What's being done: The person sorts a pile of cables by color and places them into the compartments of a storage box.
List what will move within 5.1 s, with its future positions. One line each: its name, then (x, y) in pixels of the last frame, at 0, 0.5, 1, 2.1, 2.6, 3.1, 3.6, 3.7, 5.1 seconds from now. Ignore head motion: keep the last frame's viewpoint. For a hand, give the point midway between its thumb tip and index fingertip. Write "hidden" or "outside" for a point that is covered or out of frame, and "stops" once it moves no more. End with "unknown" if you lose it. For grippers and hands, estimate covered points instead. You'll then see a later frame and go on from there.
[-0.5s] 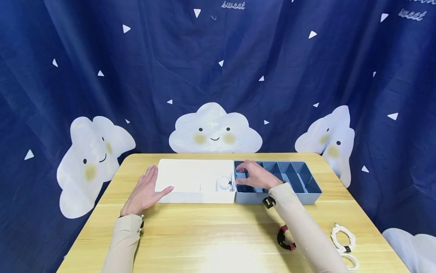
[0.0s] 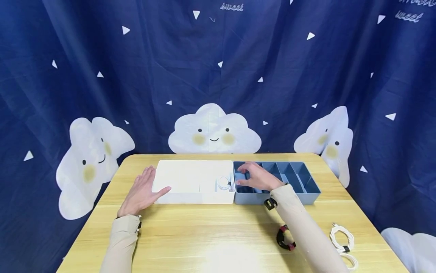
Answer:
right hand: (235, 178) (238, 179) (242, 180) (263, 185) (271, 188) (277, 191) (285, 196) (286, 197) (295, 209)

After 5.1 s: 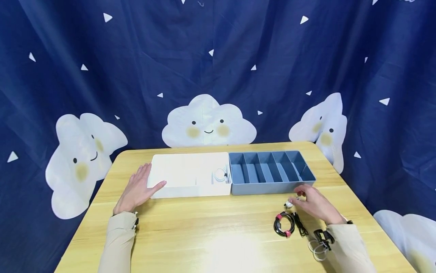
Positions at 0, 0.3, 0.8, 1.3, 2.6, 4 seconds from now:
right hand: (290, 198) (290, 201) (291, 206) stops

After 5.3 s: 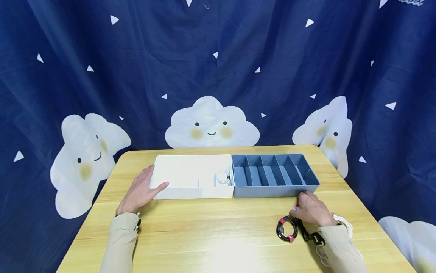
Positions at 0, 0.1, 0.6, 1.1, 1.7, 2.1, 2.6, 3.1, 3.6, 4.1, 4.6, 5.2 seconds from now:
coiled white cable with red tie: (297, 206) (297, 206) (298, 206) (298, 205) (297, 204) (296, 202) (294, 201) (291, 199) (287, 197) (283, 194) (278, 192) (275, 189)
right hand: (297, 212) (297, 212) (298, 212) (298, 212) (295, 210) (294, 208) (290, 203) (289, 203) (284, 202) (280, 196) (275, 193) (272, 191)

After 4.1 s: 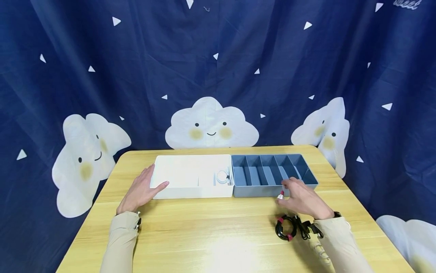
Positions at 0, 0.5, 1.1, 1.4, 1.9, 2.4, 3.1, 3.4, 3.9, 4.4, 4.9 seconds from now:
coiled white cable with red tie: (282, 193) (277, 191) (274, 188) (271, 186) (268, 184) (265, 182) (260, 180) (257, 178) (254, 176) (251, 174) (248, 172)
right hand: (279, 195) (274, 193) (271, 190) (268, 187) (265, 188) (262, 187) (257, 183) (254, 180) (250, 176) (247, 173) (245, 175)

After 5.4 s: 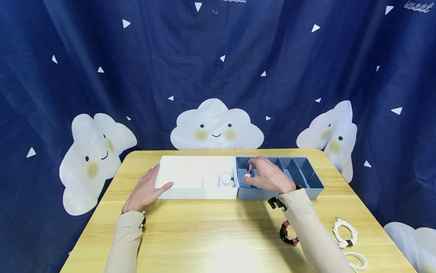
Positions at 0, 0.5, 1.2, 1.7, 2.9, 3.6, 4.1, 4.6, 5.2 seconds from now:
coiled white cable with red tie: (249, 172) (243, 170) (233, 167) (227, 166) (217, 167) (214, 169) (213, 170) stops
right hand: (245, 176) (239, 174) (232, 171) (225, 170) (214, 172) (211, 175) stops

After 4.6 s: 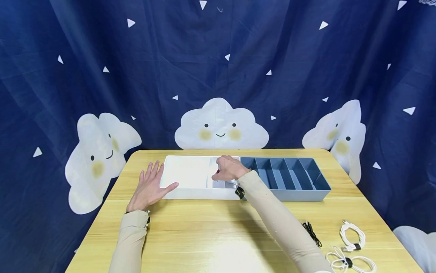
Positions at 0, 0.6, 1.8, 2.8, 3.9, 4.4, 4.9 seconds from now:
right hand: (216, 177) (215, 177) (222, 167) (238, 169) (265, 177) (272, 184) (280, 194)

